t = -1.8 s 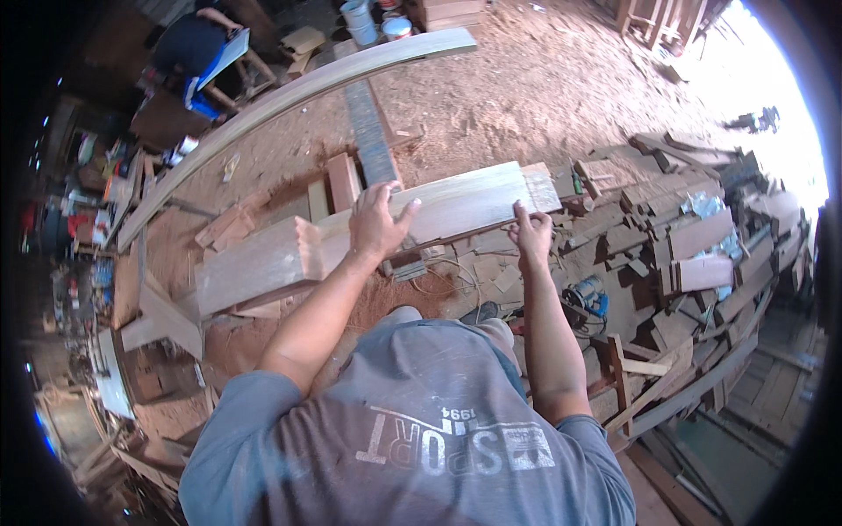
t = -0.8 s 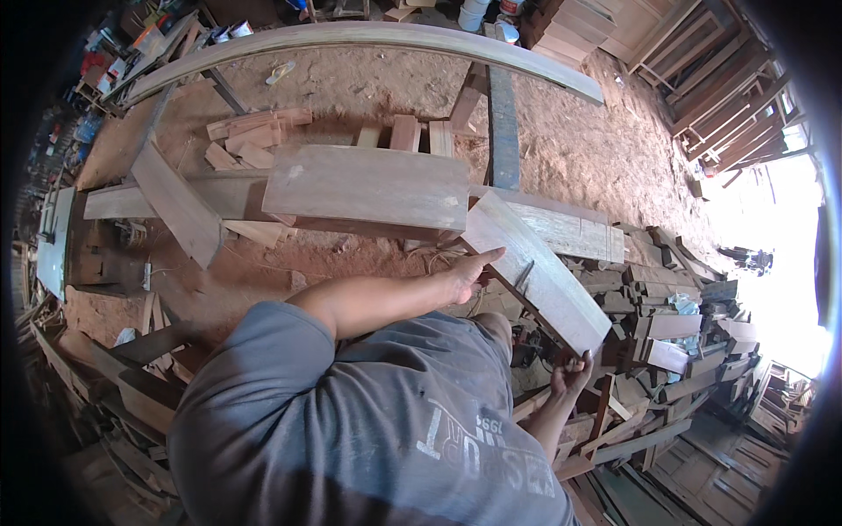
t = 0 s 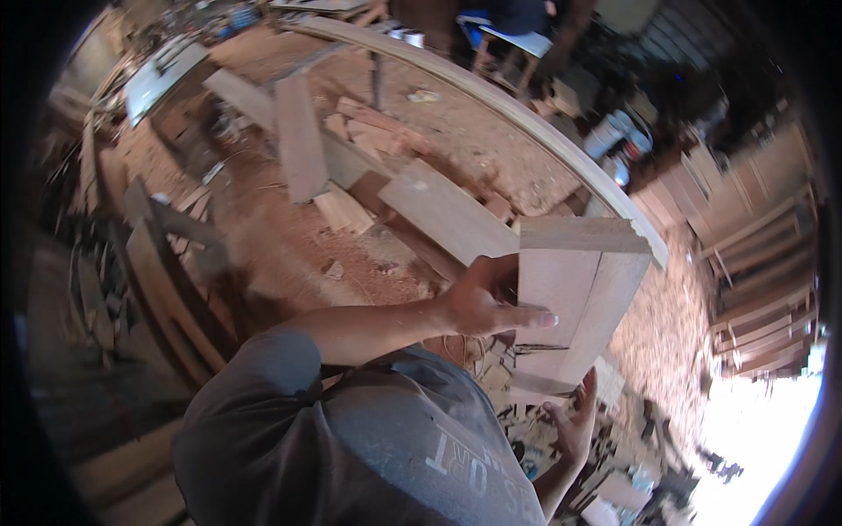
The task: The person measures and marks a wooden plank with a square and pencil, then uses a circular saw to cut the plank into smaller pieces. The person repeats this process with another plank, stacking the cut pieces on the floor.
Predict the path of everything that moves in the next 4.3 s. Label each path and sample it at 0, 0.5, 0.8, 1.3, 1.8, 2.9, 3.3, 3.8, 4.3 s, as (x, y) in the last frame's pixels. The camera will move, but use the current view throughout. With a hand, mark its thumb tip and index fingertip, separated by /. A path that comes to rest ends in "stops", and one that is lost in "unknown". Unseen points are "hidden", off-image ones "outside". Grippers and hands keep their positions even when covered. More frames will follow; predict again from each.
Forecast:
stack of short wooden boards: (572, 305) (238, 259) (272, 264) (372, 257) (429, 224) (439, 187) stops
left hand: (545, 323)/(551, 275) (238, 273)/(224, 238) (276, 313)/(281, 323) (383, 361)/(370, 364) (366, 345)/(353, 347) (372, 323)/(373, 329) (294, 199)/(296, 205) (305, 157)/(309, 167) (304, 165)/(316, 185)
right hand: (541, 404)/(580, 374) (372, 313)/(372, 272) (341, 296)/(350, 281) (413, 262)/(411, 269) (457, 218)/(461, 221) (296, 278)/(299, 278) (299, 181)/(319, 155) (310, 169)/(341, 155) (300, 151)/(319, 126)

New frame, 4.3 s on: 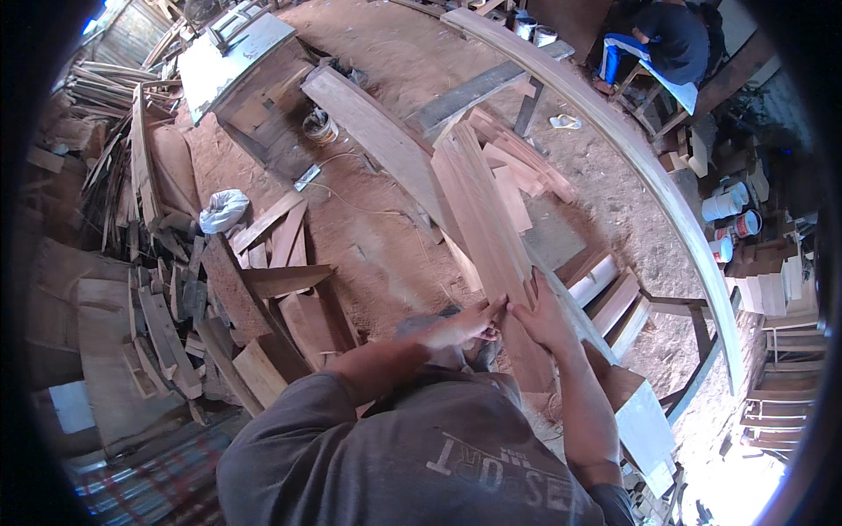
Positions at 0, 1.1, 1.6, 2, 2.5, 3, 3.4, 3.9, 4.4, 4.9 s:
stack of long wooden planks: (493, 250) (454, 243) (458, 257) (465, 258) (466, 256) (467, 261) (468, 261) (466, 249) (473, 247) (461, 254)
yellowish wooden plank: (497, 247) (471, 235) (489, 218) (511, 216) (550, 205) (595, 267) (631, 200) (499, 195) (487, 237) (502, 226)
left hand: (500, 294)/(504, 309) (459, 273)/(459, 267) (463, 269)/(458, 262) (465, 268)/(457, 265) (465, 266)/(461, 262) (465, 269)/(458, 264) (466, 266)/(463, 262) (481, 259)/(466, 262) (483, 242)/(482, 243) (459, 249)/(464, 254)
right hand: (514, 304)/(536, 262) (490, 301)/(519, 271) (532, 263)/(535, 257) (544, 243)/(549, 236) (589, 243)/(587, 232) (621, 265)/(620, 237) (657, 188)/(661, 195) (506, 172)/(515, 171) (478, 231)/(480, 208) (522, 243)/(528, 220)

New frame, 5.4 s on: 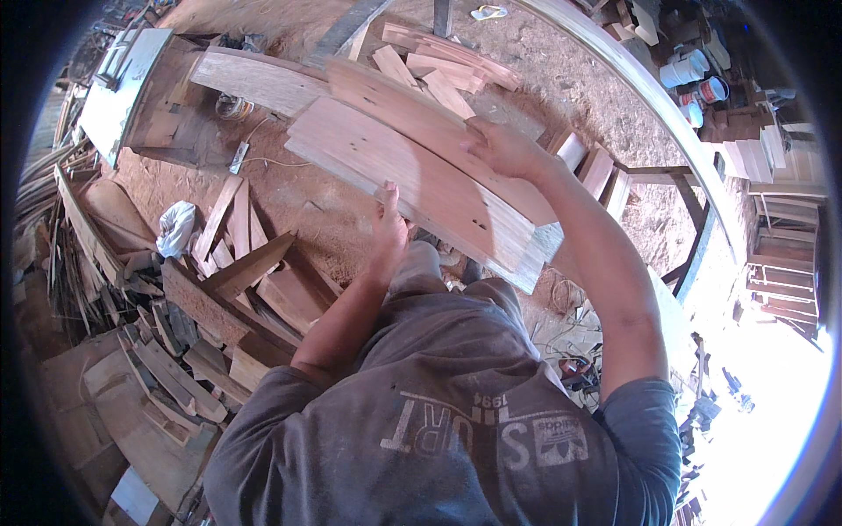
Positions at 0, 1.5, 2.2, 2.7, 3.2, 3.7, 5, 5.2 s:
stack of long wooden planks: (410, 184) (309, 161) (310, 126) (256, 180) (253, 161) (361, 142) (446, 143) (430, 159)
yellowish wooden plank: (441, 134) (427, 146) (454, 174) (472, 194) hidden hidden hidden hidden
knotted wooden plank: (414, 180) (316, 158) (391, 102) (453, 105) (449, 152) hidden hidden hidden
left hand: (390, 182)/(396, 180) (289, 176)/(301, 162) (305, 152)/(329, 137) (212, 191)/(235, 163) (224, 173)/(246, 153) (267, 128)/(304, 107) (444, 110)/(419, 110) (472, 158)/(444, 137)
right hand: (461, 148)/(468, 127) (464, 151)/(466, 141) (413, 96)/(422, 92) (497, 133)/(491, 132) (449, 165)/(437, 169) (510, 194)/(498, 192) (609, 263)/(607, 253) (585, 265)/(583, 256)

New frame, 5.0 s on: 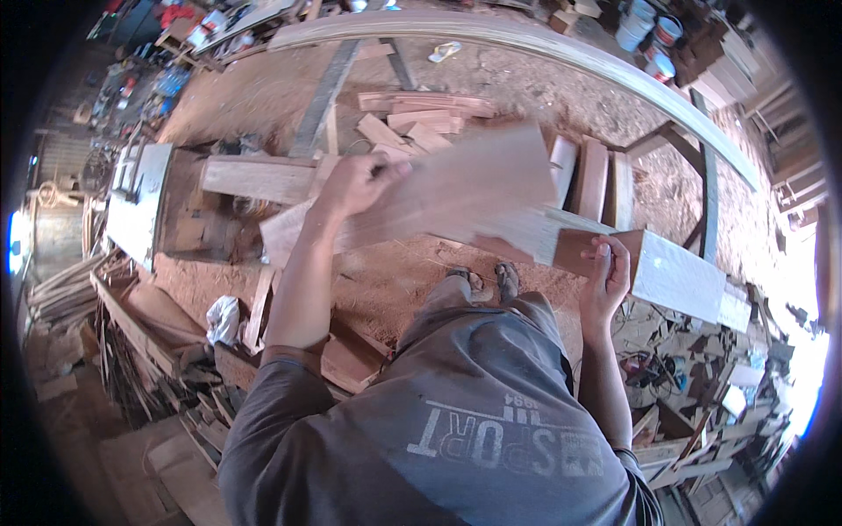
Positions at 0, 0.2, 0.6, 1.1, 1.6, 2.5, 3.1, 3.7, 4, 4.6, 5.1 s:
stack of long wooden planks: (414, 191) (410, 209) (431, 202) (439, 209) (509, 250) (734, 336) (733, 315) stops
left hand: (400, 164)/(385, 171) (444, 195)/(419, 186) (434, 202)/(428, 164) (415, 214)/(413, 170) (461, 251)/(467, 190) (742, 337)/(752, 331) (739, 312)/(740, 309) (727, 318)/(737, 303) stops
right hand: (600, 246)/(596, 238) (583, 257)/(580, 250) (524, 256)/(528, 254) (505, 252)/(509, 247) (554, 318)/(570, 283) (697, 408)/(710, 402) (739, 369)/(739, 359) (757, 340)/(753, 323) (759, 339)/(754, 319) stops

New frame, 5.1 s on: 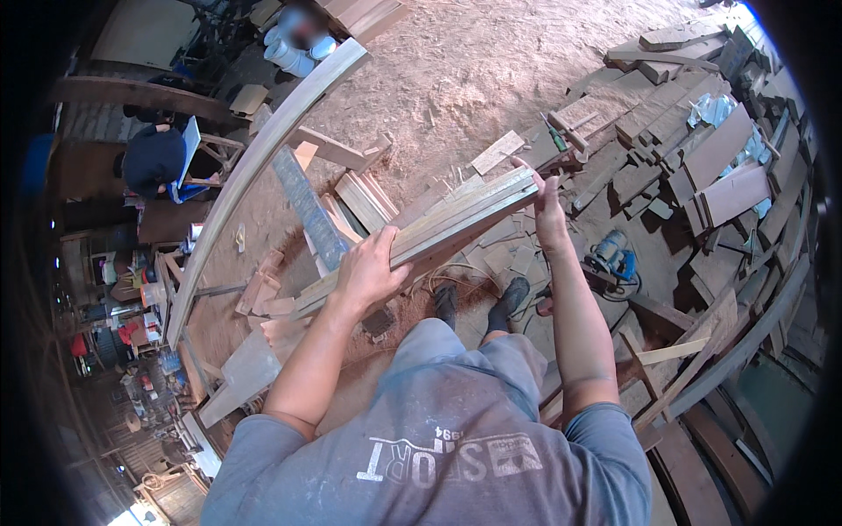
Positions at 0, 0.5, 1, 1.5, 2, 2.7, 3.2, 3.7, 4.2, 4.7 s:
stack of long wooden planks: (424, 241) (419, 242) (416, 243) (416, 246) (413, 242) (418, 230) (417, 238) (420, 240) (444, 223) (450, 228)
left hand: (407, 266)/(394, 232) (404, 268)/(387, 238) (391, 279)/(361, 257) (392, 278)/(362, 256) (392, 274)/(363, 254) (397, 265)/(364, 237) (395, 255)/(382, 233) (399, 260)/(382, 239) (465, 250)/(461, 170) (497, 226)/(515, 157)
right hand: (563, 175)/(519, 160) (544, 188)/(515, 161) (528, 187)/(519, 165) (531, 191)/(520, 168) (530, 188)/(520, 163) (513, 144)/(531, 145) (497, 143)/(524, 163) (499, 144)/(532, 168) (564, 190)/(567, 192) (579, 321)/(589, 315)

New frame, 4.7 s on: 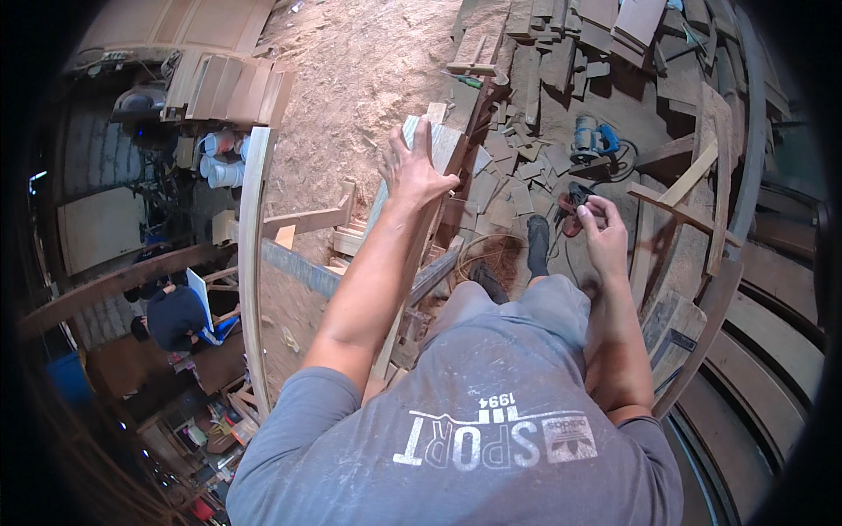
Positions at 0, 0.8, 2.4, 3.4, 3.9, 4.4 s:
stack of long wooden planks: (414, 210) (416, 200) (404, 219) (403, 198) stops
wooden carpenter's square: (678, 195) (687, 197) (432, 203) (395, 200) (363, 241) (375, 232)
red circular saw: (574, 210) (574, 210) (574, 210) (574, 210) (574, 210) (596, 229)
left hand: (452, 181)/(422, 118) (448, 180)/(417, 114) (378, 209)/(358, 188) (387, 219)/(366, 211) (355, 251)/(338, 240) (356, 239)/(339, 225)
right hand: (582, 209)/(589, 199) (663, 196)/(674, 190) (510, 222)/(504, 186) (592, 216)/(593, 217) (546, 209)/(551, 211) (584, 219)/(588, 206)

